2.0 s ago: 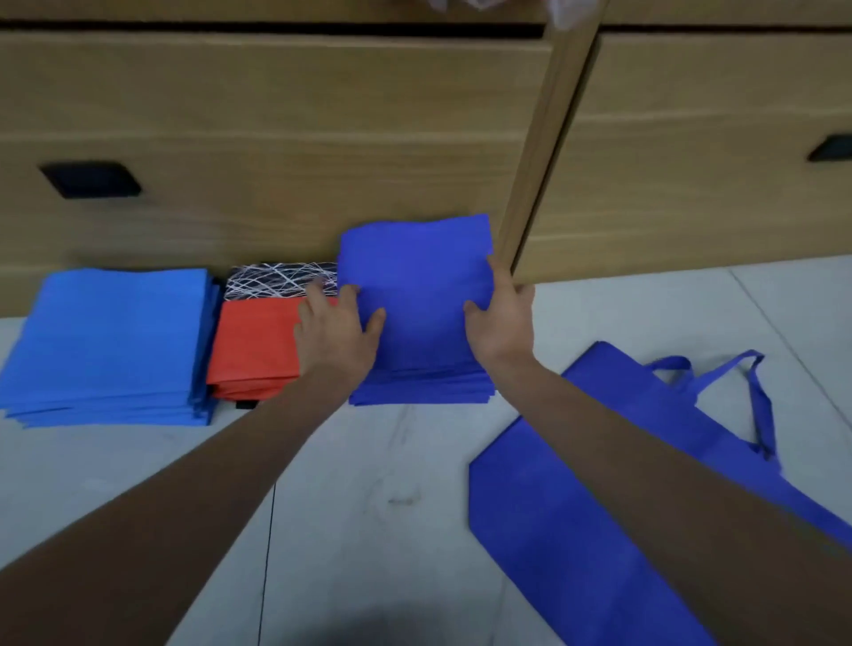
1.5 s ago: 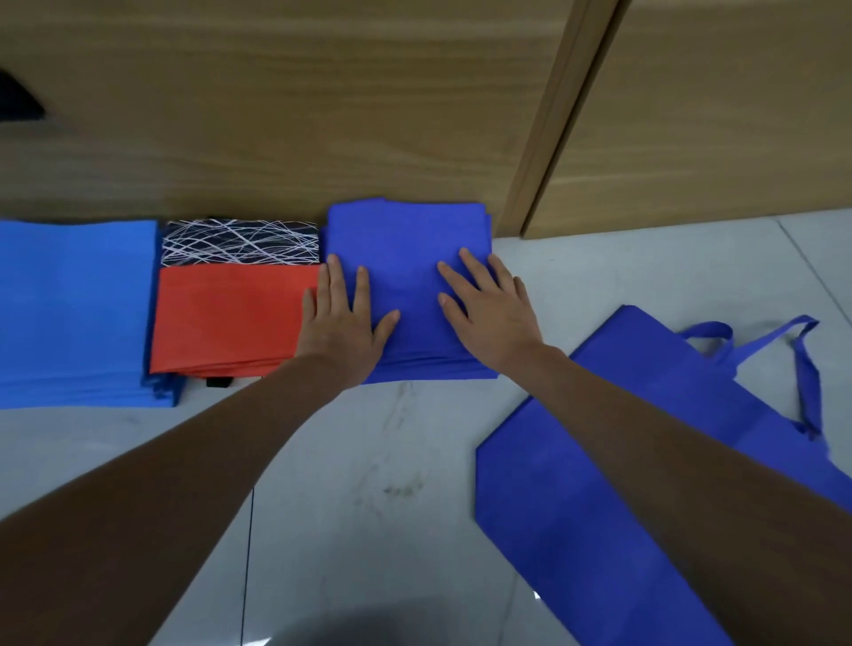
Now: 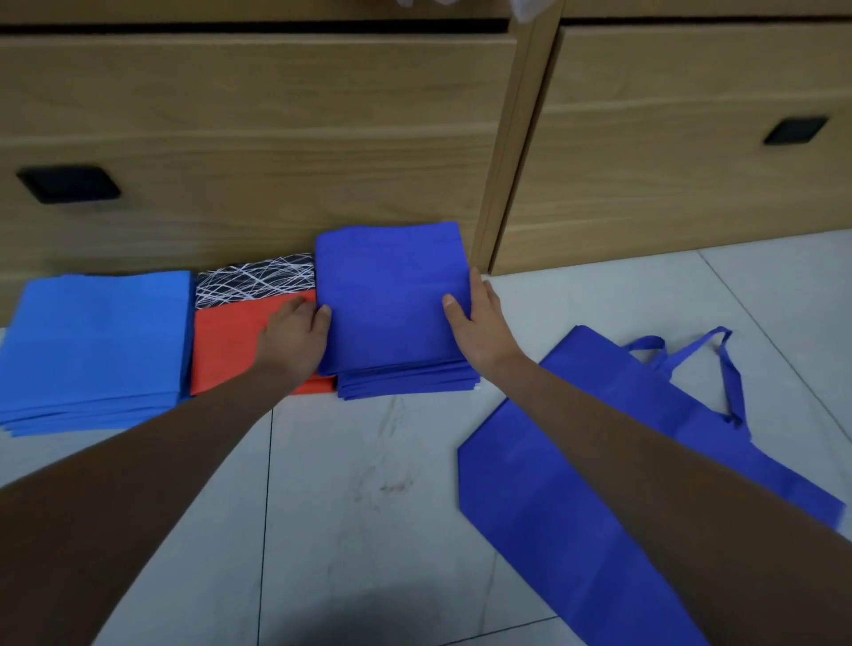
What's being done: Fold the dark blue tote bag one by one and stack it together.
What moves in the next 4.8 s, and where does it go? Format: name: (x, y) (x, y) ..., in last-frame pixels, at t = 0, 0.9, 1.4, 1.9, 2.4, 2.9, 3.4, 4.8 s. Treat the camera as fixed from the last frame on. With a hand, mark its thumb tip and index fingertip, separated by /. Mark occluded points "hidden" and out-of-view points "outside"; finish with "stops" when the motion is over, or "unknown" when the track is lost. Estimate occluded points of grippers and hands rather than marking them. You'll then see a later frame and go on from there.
dark blue tote bag: (612, 499) (612, 499) (591, 485) (601, 464) (611, 431) (578, 449) (547, 472) (551, 504)
left hand: (323, 306)/(319, 313) (423, 396)/(418, 370) (509, 466)/(457, 444) (490, 420)/(493, 429) (554, 442)/(574, 430) (502, 434)/(487, 439) (556, 465)/(549, 428) (579, 490)/(564, 433)
right hand: (447, 293)/(471, 267) (582, 442)/(596, 399) (625, 611)/(607, 531) outside/(699, 610) (842, 617)/(821, 591) (813, 563)/(829, 618) (785, 561)/(784, 604) (691, 375)/(696, 357)

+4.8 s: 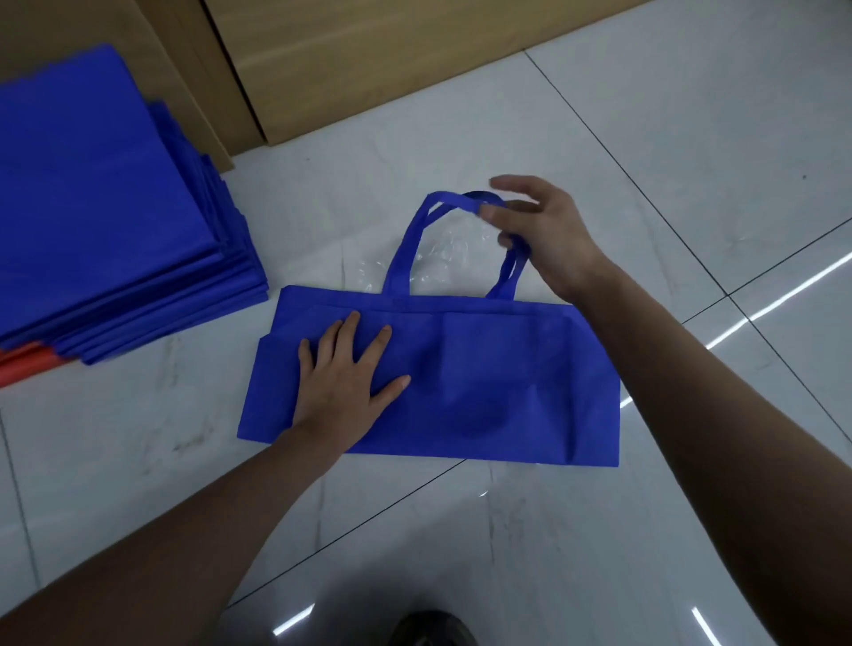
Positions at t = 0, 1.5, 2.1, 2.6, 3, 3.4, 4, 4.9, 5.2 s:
dark blue tote bag: (437, 378) (433, 401) (460, 404) (505, 304) (495, 299) (486, 304) (471, 332) (423, 365) (425, 365)
left hand: (405, 373)/(385, 317) (409, 349)/(379, 341) (386, 406)/(414, 321) (439, 323)/(413, 326) (465, 313)/(459, 266) (492, 316)/(476, 278) (455, 338)/(454, 297) (412, 393)/(394, 351) (412, 393)/(396, 350)
right hand: (481, 208)/(491, 184) (450, 465)/(458, 398) (510, 423)/(489, 388) (551, 353)/(543, 386) (535, 343)/(544, 369) (509, 296)/(516, 259) (512, 312)/(544, 310) (444, 353)/(452, 317) (426, 394)/(438, 349)

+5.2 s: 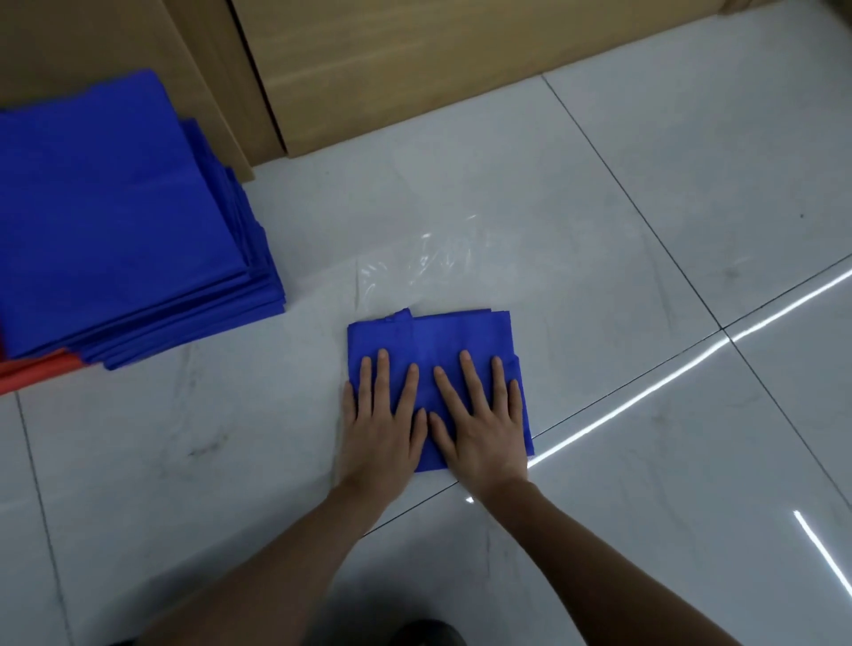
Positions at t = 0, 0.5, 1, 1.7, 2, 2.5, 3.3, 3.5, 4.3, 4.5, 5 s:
dark blue tote bag: (434, 386) (437, 367) (128, 267) (107, 201) (115, 220) (128, 222) (127, 194) stops
left hand: (419, 410)/(405, 367) (399, 386)/(413, 343) outside outside (41, 284)/(8, 216) (133, 320)/(64, 238) (132, 336)/(59, 227) (116, 323)/(70, 230) (112, 337)/(56, 225) (95, 338)/(22, 215) outside
right hand: (432, 412)/(445, 368) (439, 376)/(453, 337) (265, 278)/(254, 254) (187, 189)/(212, 125) (171, 239)/(178, 200) (156, 244)/(147, 194) (227, 302)/(162, 209) (222, 287)/(163, 213) (251, 316)/(282, 280) (290, 338)/(301, 327) outside

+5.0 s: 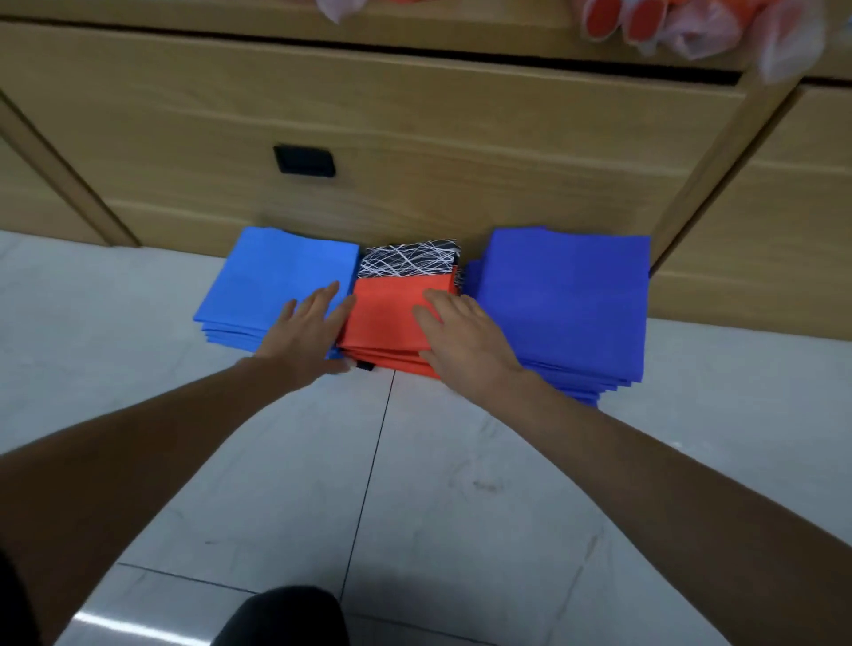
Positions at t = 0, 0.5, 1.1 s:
left hand: (350, 361)/(349, 285) (349, 346)/(343, 283) (244, 360)/(214, 282)
right hand: (440, 376)/(431, 332) (387, 353)/(383, 294) (295, 357)/(286, 292)

